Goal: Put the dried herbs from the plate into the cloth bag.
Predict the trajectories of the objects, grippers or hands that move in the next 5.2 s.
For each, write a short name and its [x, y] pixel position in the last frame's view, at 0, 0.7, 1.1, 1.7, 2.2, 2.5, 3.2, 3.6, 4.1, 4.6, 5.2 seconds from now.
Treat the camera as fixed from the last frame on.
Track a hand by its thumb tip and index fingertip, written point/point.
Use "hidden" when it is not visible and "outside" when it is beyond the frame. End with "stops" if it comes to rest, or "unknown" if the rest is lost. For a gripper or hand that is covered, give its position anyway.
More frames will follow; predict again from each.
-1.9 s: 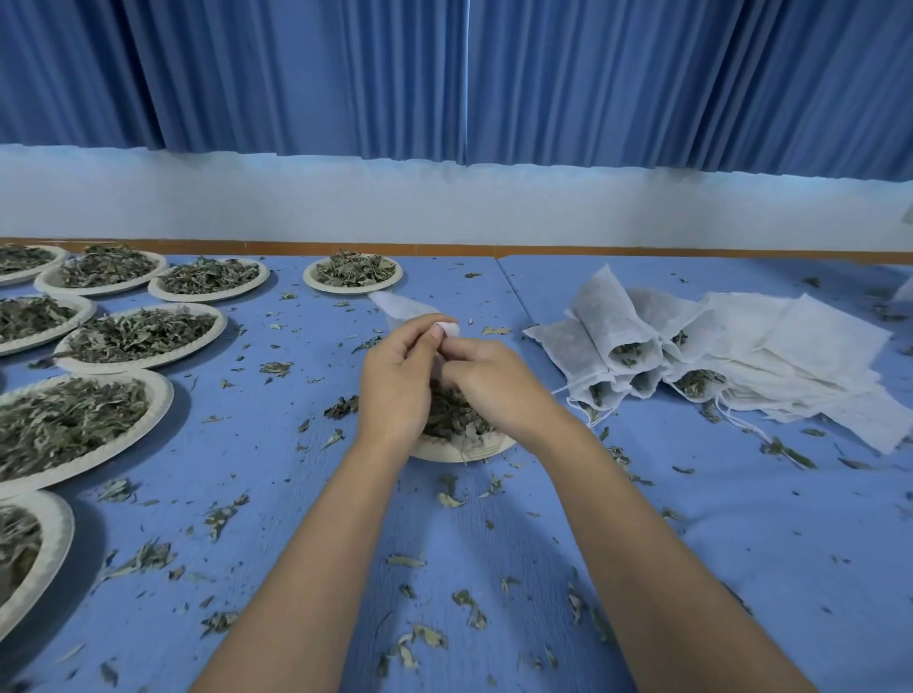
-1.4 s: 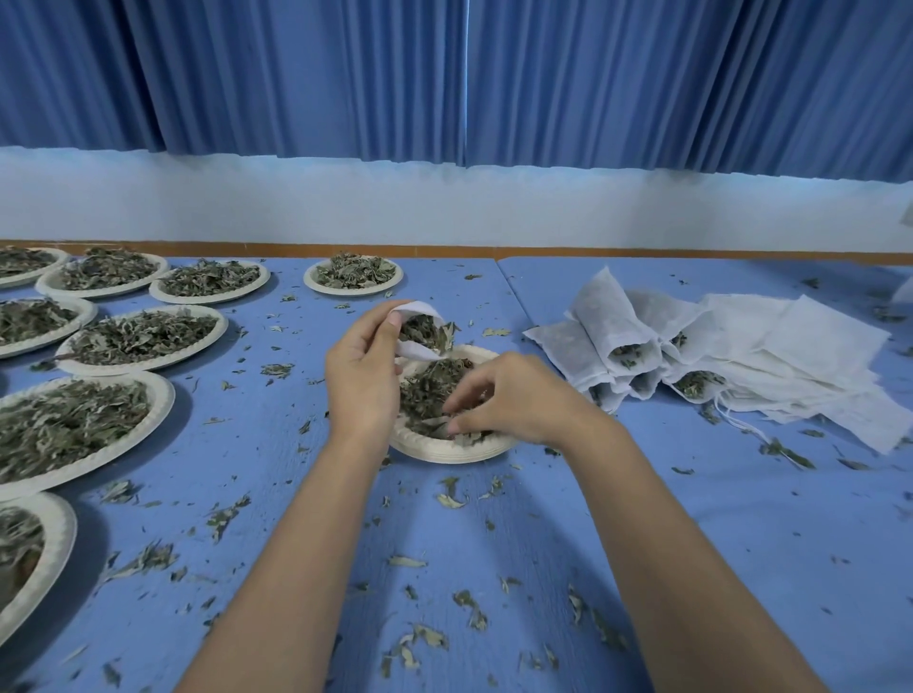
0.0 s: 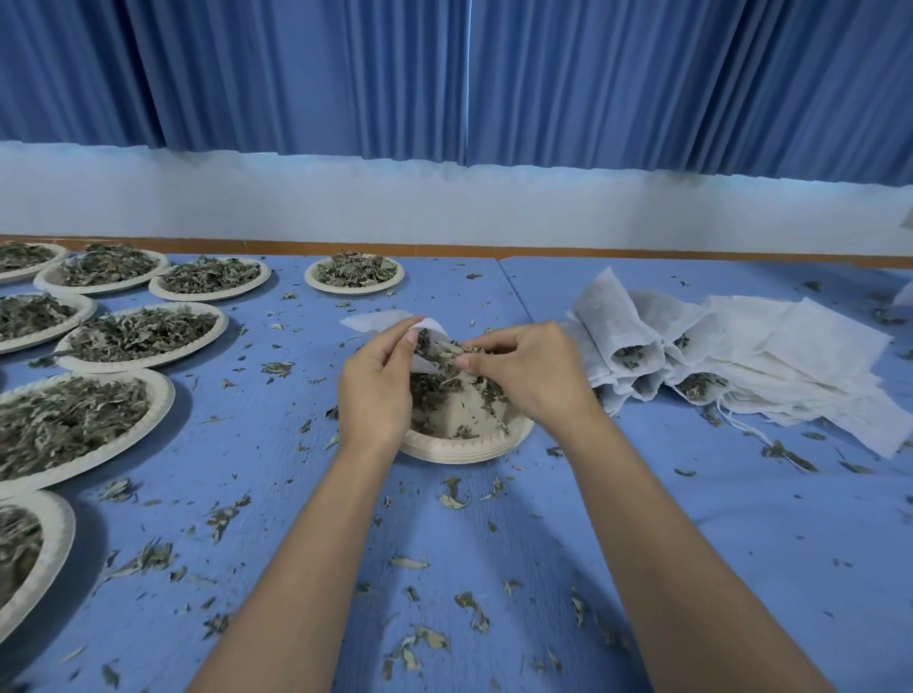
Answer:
white cloth bag filled with herbs: [407, 333] [448, 334] [417, 329] [430, 327] [434, 334] [443, 334] [426, 337] [420, 334] [452, 347] [439, 344] [409, 307]
bunch of dried herbs: [456, 364] [491, 377] [463, 363] [448, 359] [447, 357] [456, 355] [447, 412] stops
left hand: [412, 324]/[427, 310] [502, 381]/[500, 328] [460, 367]/[467, 335] [451, 346]/[443, 328] [426, 346]/[424, 334] [463, 353]/[452, 328] [420, 348]/[418, 337] [413, 338]/[412, 333] [451, 335]/[458, 340] [424, 316]/[434, 317] [372, 285]/[382, 282]
right hand: [453, 355]/[455, 350] [480, 361]/[469, 356] [460, 357]/[449, 365] [467, 351]/[464, 353] [471, 344]/[468, 354] [489, 338]/[483, 343] [457, 349]/[444, 350] [422, 362]/[423, 348] [464, 344]/[456, 348] [447, 339]/[436, 330] [483, 415]/[481, 424]

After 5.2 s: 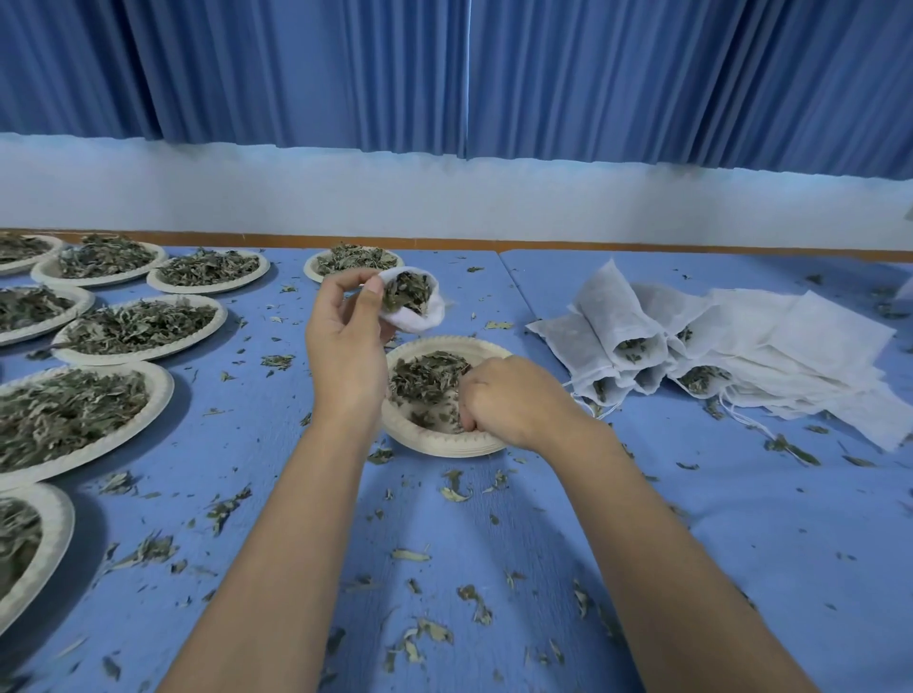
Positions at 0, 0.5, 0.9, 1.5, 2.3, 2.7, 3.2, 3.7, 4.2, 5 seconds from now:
white cloth bag filled with herbs: [409, 299] [390, 295] [389, 293] [402, 314] [398, 325] [404, 325] [421, 300] [424, 319] [441, 329] [420, 326]
bunch of dried herbs: [431, 386] [416, 383] [409, 388] [431, 401] [423, 402] [412, 406] [466, 378] [465, 370] [494, 383] [455, 356]
left hand: [371, 276]/[382, 273] [350, 271]/[360, 269] [348, 261]/[362, 260] [362, 283]/[374, 282] [356, 294]/[369, 293] [363, 297]/[375, 297] [384, 286]/[395, 285] [424, 321]/[437, 322] [494, 359]/[488, 337] [460, 352]/[449, 344]
right hand: [483, 408]/[482, 417] [413, 369]/[433, 333] [384, 386]/[394, 367] [427, 417]/[401, 377] [410, 385]/[423, 381] [436, 405]/[422, 411] [447, 364]/[443, 350] [445, 351]/[449, 336] [482, 347]/[480, 342] [468, 344]/[454, 350]

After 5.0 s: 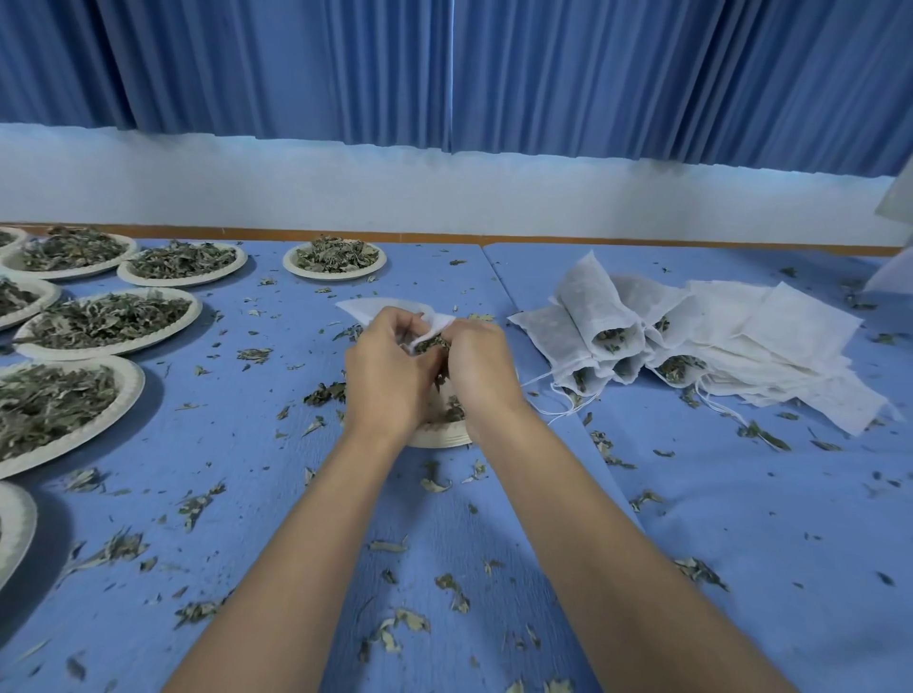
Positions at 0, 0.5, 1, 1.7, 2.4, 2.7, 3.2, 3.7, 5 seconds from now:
white cloth bag filled with herbs: [399, 317] [407, 314] [393, 340] [417, 332] [420, 331] [395, 317] [384, 313] [387, 315] [437, 303]
bunch of dried herbs: [435, 347] [427, 329] [391, 349] [417, 333] [416, 338] [393, 319] [377, 315] [380, 318] hidden
left hand: [440, 343]/[428, 335] [426, 325]/[408, 323] [356, 344]/[368, 332] [398, 322]/[393, 324] [397, 312]/[383, 330] [367, 303]/[357, 322] [353, 298]/[344, 315] [355, 299]/[346, 318] [461, 331]/[456, 344]
right hand: [448, 335]/[434, 341] [448, 327]/[447, 322] [419, 348]/[414, 354] [446, 328]/[441, 331] [444, 353]/[450, 358] [438, 381]/[447, 387] [449, 397]/[399, 377] [419, 416]/[393, 416] [463, 336]/[458, 322]

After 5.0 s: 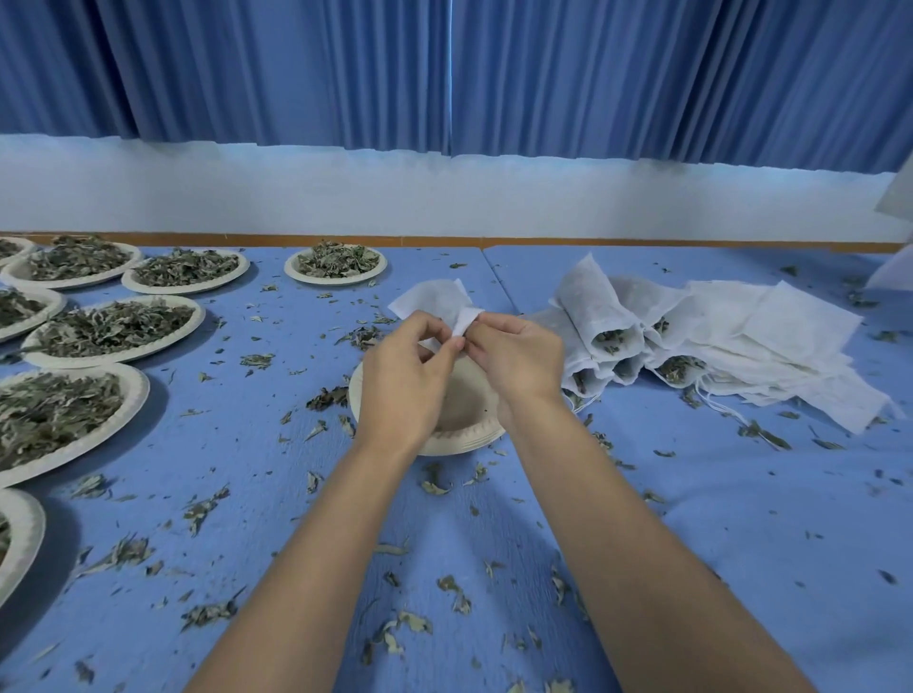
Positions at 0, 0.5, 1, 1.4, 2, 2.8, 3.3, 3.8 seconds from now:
white cloth bag filled with herbs: [437, 307] [431, 311] [442, 314] [446, 319] [397, 316] [403, 319] [427, 312] [429, 331]
bunch of dried herbs: hidden hidden hidden hidden [393, 313] [399, 321] [416, 327] [431, 333]
left hand: [460, 334]/[455, 347] [438, 325]/[436, 338] [431, 318]/[430, 331] [437, 323]/[429, 341] [361, 298]/[364, 312] [367, 302]/[366, 316] [438, 321]/[437, 335] [411, 332]/[406, 321]
right hand: [462, 340]/[457, 325] [444, 333]/[433, 318] [440, 328]/[441, 334] [429, 327]/[460, 307] [466, 320]/[447, 314] [434, 374]/[417, 371] [450, 326]/[436, 320] [445, 318]/[446, 322]

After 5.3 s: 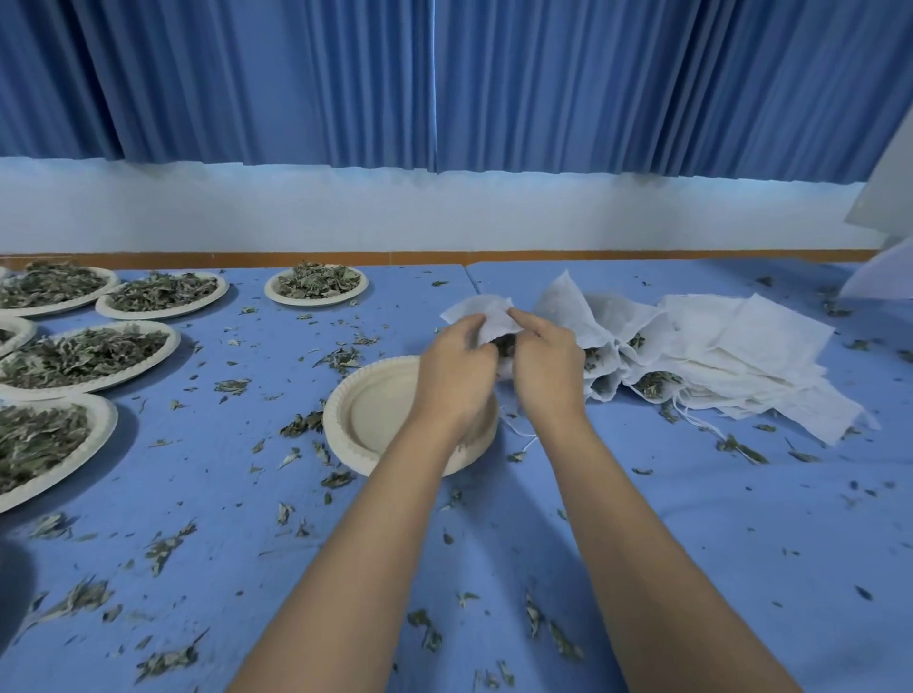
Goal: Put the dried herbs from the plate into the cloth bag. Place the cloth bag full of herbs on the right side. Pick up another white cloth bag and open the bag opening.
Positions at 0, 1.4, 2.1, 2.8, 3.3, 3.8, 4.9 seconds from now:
white cloth bag filled with herbs: [484, 320] [503, 343] stops
empty white cloth bag: [773, 336] [773, 336] [747, 327] [445, 370] [430, 355] [415, 355] [411, 351]
left hand: [486, 349]/[517, 331] [596, 315]/[639, 297] [614, 332]/[661, 330] [409, 319]/[407, 298] [332, 346]/[332, 350] [400, 360]/[399, 352] [392, 349]/[402, 348]
right hand: [527, 338]/[496, 322] [699, 331]/[688, 317] [732, 350]/[742, 325] [424, 337]/[436, 280] [446, 350]/[441, 342] [435, 364]/[426, 353] [440, 348]/[445, 346]

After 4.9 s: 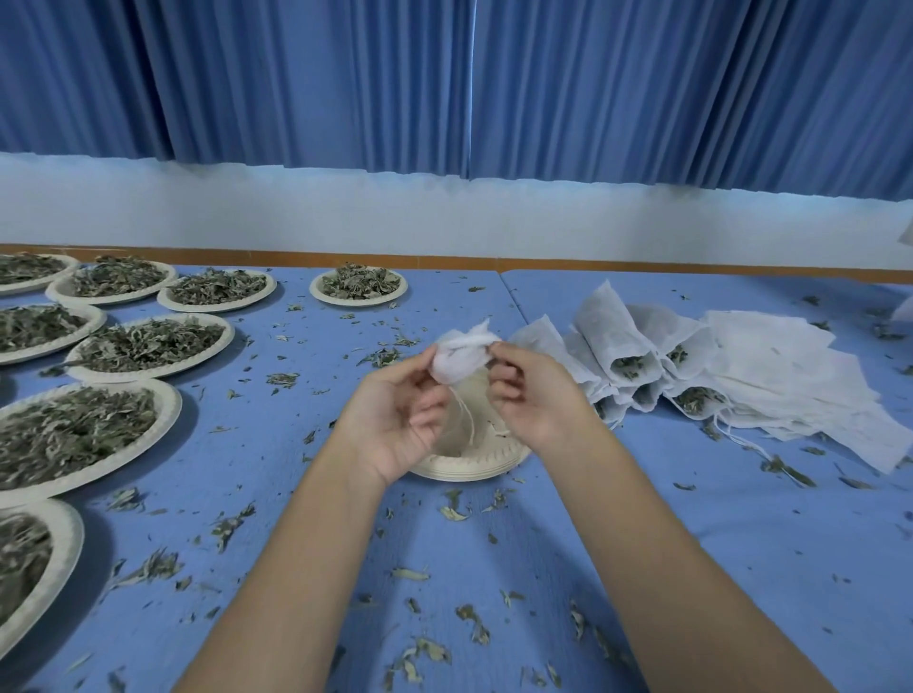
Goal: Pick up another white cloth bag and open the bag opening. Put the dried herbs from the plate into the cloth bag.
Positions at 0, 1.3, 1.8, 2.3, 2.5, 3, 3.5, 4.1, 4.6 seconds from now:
empty white cloth bag: [462, 354] hidden [313, 275] [311, 274] [312, 281] [358, 348] [332, 336] [333, 340] [312, 330]
paper plate of dried herbs: [358, 284] [358, 284] [357, 284] [384, 302] [398, 322] [451, 405] [421, 394] stops
right hand: [486, 353]/[492, 352] [397, 290]/[395, 288] [382, 290]/[392, 295] [425, 312]/[431, 305] [452, 331]/[451, 322] [524, 379]/[527, 394] [510, 384]/[508, 405] [550, 402]/[530, 372] [550, 397]/[537, 404]

